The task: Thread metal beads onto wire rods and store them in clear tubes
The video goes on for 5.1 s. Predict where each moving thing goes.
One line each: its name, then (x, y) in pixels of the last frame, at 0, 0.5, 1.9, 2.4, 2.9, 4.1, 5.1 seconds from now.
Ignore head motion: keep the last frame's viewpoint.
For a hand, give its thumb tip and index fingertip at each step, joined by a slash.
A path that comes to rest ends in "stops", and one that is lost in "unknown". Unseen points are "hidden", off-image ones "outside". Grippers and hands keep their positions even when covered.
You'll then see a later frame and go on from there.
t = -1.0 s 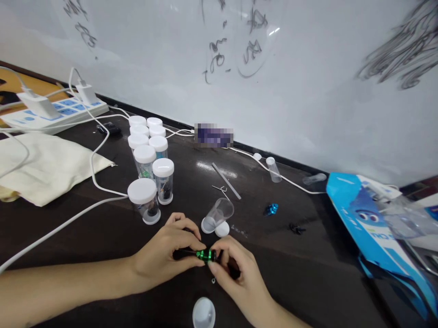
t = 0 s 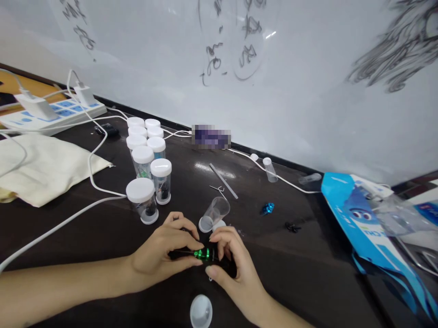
left hand: (200, 260)/(205, 254) (202, 263)/(204, 259) (202, 255)/(203, 250) (201, 255)/(203, 251) (200, 255)/(204, 252) (200, 252)/(202, 247) (200, 250)/(203, 247)
right hand: (211, 263)/(211, 246) (215, 258)/(211, 271) (213, 253)/(213, 250) (212, 253)/(212, 250) (212, 252)/(213, 252) (223, 242)/(211, 241) (223, 241)/(210, 242)

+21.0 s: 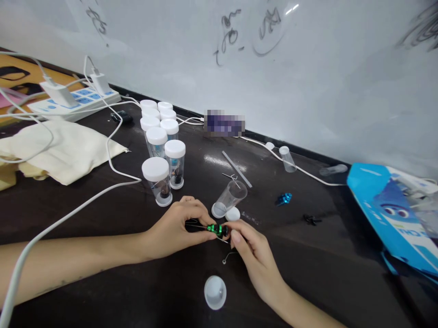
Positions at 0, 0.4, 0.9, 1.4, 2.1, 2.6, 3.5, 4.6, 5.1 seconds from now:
right hand: (232, 231)/(220, 229) (230, 233)/(219, 230) (229, 232)/(218, 231) (228, 234)/(218, 233) (227, 234)/(217, 234) (226, 235)/(217, 235) (227, 234)/(223, 242) (234, 232)/(221, 226) (234, 232)/(222, 227)

